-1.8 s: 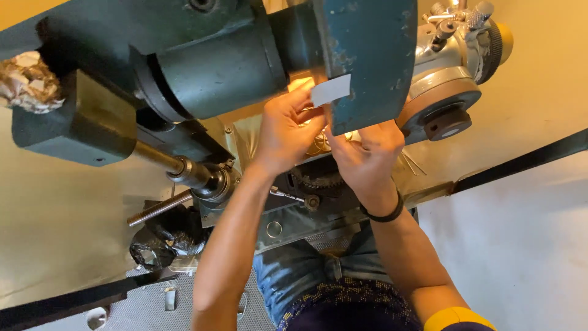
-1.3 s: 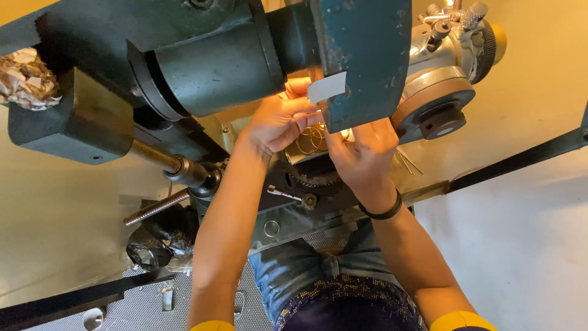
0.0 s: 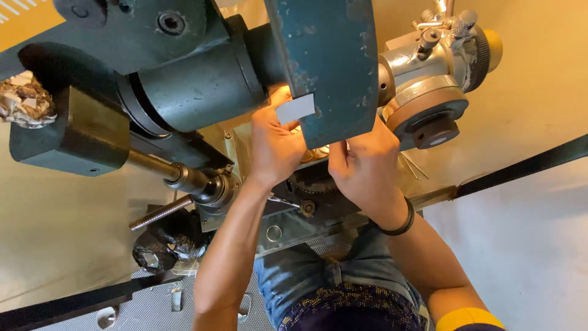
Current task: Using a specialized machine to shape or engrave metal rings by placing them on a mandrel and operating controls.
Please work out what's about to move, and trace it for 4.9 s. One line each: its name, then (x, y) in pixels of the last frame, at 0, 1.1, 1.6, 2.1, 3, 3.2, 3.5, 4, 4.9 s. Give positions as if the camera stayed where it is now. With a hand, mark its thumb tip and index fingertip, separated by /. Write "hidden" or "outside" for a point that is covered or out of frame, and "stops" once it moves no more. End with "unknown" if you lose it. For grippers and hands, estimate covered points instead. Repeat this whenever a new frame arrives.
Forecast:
left hand: (320, 113)/(326, 87) (325, 119)/(326, 112) (332, 115)/(328, 99) (333, 115)/(328, 99) (329, 112)/(320, 98) (337, 115)/(328, 93) (334, 117)/(324, 95) (315, 120)/(314, 97) (303, 117)/(304, 141)
right hand: (354, 128)/(333, 127) (516, 35)/(517, 4) (507, 33)/(457, 40) (504, 34)/(459, 51) (506, 35)/(457, 44) outside/(509, 18) (454, 19)/(454, 22) (505, 44)/(484, 21) (530, 10)/(481, 76)

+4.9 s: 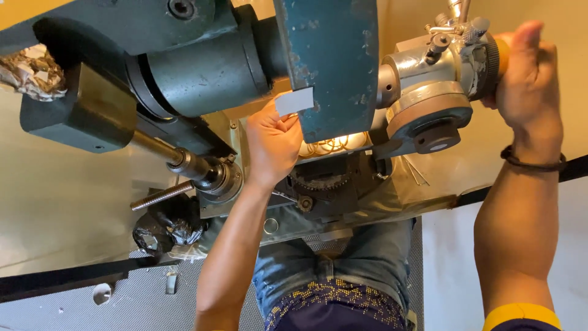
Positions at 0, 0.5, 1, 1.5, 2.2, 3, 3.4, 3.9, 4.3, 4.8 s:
yellow knob with knurled wheel: (496, 61) (495, 60) (491, 62) (492, 63) (495, 61) (495, 61) (495, 61) (486, 61) (484, 64) (500, 65)
left hand: (304, 112)/(303, 136) (305, 113)/(288, 142) (305, 112)/(307, 136) (306, 115)/(283, 144) (335, 120)/(329, 126) (337, 116)/(335, 99) (336, 131)/(326, 103) (310, 100)/(326, 99) (302, 95)/(322, 87) (280, 137)/(271, 109)
right hand: (539, 21)/(485, 86) (506, 47)/(481, 42) (491, 40)/(497, 68) (500, 27)/(499, 52) (493, 16)/(479, 1) (551, 11)/(524, 11) unknown

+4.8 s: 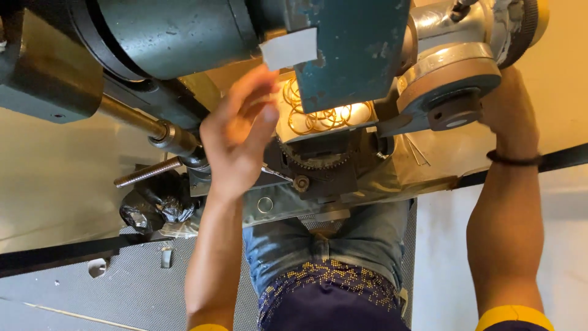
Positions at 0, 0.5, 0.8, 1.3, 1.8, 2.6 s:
knurled steel lever handle: (147, 173) (147, 173) (147, 173) (141, 183) (136, 181) (135, 178)
silver swivelling mandrel head: (447, 50) (447, 54) (445, 60) (429, 62) (442, 57) (460, 56)
left hand: (270, 110)/(260, 76) (199, 164)/(192, 152) (182, 172)/(175, 164) (168, 156)/(161, 148) (173, 155)/(165, 143) (164, 146)/(166, 141)
right hand: (530, 53)/(515, 55) (495, 71)/(490, 98) (471, 89)/(483, 92) (480, 69)/(471, 96) (477, 85)/(482, 104) (488, 54)/(486, 62)

